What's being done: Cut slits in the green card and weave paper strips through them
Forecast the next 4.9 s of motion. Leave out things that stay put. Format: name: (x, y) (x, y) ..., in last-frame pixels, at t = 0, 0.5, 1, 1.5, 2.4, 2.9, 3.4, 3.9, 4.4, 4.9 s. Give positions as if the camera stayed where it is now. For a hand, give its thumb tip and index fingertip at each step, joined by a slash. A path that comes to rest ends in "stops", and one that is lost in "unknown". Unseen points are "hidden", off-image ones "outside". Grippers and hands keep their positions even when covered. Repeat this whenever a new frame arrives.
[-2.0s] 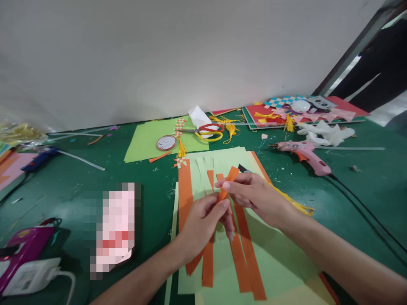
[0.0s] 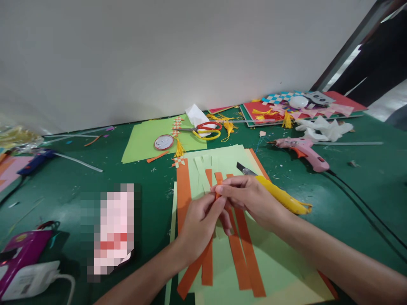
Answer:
orange paper strip: (202, 239) (197, 239) (196, 239) (196, 240) (196, 240) (196, 239) (201, 229) (201, 226) (211, 213) (214, 205)
right hand: (217, 188)/(219, 199) (216, 186)/(220, 200) (216, 187)/(224, 201) (217, 185)/(220, 195) (218, 187)/(227, 201) (218, 189)/(224, 196) (220, 179)/(225, 190) (217, 186)/(226, 198) (220, 180)/(226, 191) (222, 178)/(232, 192)

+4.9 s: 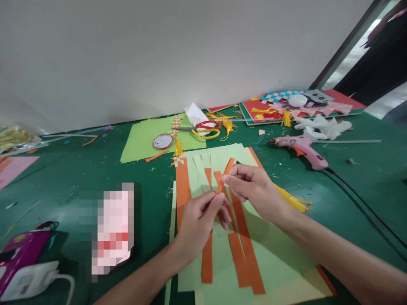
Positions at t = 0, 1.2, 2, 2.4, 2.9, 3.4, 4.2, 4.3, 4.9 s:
orange paper strip: (214, 203) (214, 195) (215, 193) (218, 190) (218, 190) (221, 186) (221, 182) (221, 182) (219, 179)
right hand: (221, 176)/(231, 190) (217, 184)/(224, 195) (215, 186)/(223, 196) (216, 183)/(226, 196) (216, 184)/(225, 196) (218, 182)/(229, 193) (217, 183)/(229, 194) (218, 182)/(229, 194) (215, 188)/(223, 198)

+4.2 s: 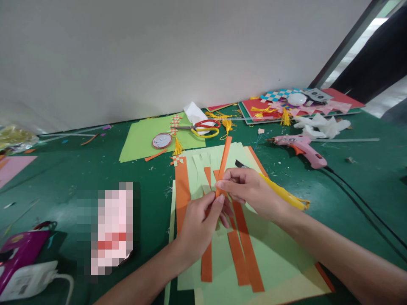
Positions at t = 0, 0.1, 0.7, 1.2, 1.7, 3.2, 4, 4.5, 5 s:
orange paper strip: (220, 180) (220, 180) (218, 178) (220, 175) (218, 176) (223, 167) (224, 163) (225, 159) (222, 160)
right hand: (216, 182)/(228, 193) (217, 181)/(228, 193) (214, 187)/(222, 197) (216, 183)/(227, 194) (213, 187)/(220, 197) (216, 180)/(225, 190) (214, 181)/(228, 192) (214, 185)/(226, 195) (214, 188)/(225, 197)

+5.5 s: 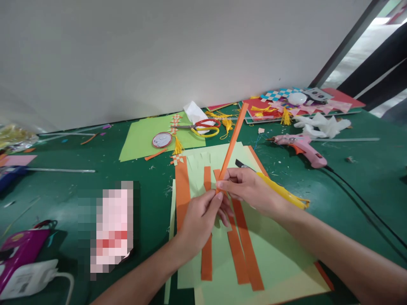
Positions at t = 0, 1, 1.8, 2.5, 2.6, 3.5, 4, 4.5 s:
orange paper strip: (230, 152) (226, 151) (229, 148) (236, 142) (235, 142) (236, 141) (241, 135) (248, 135)

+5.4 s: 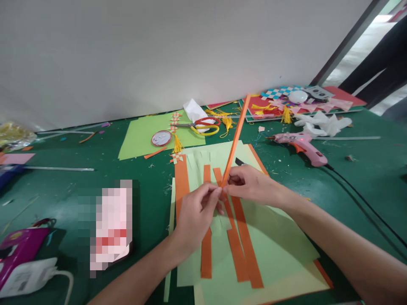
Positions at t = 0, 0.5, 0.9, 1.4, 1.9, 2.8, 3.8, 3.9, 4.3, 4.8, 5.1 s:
orange paper strip: (235, 141) (237, 147) (238, 147) (235, 150) (239, 142) (244, 142) (231, 158) (234, 154) (232, 155) (233, 159) (230, 165)

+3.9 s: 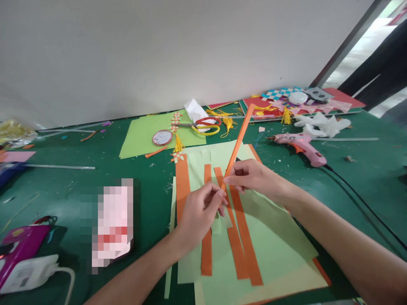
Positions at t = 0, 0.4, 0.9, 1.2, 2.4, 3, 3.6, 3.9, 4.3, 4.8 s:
orange paper strip: (235, 153) (233, 154) (234, 158) (231, 164) (225, 185) (220, 199) (216, 220) (217, 221) (218, 234) (216, 236)

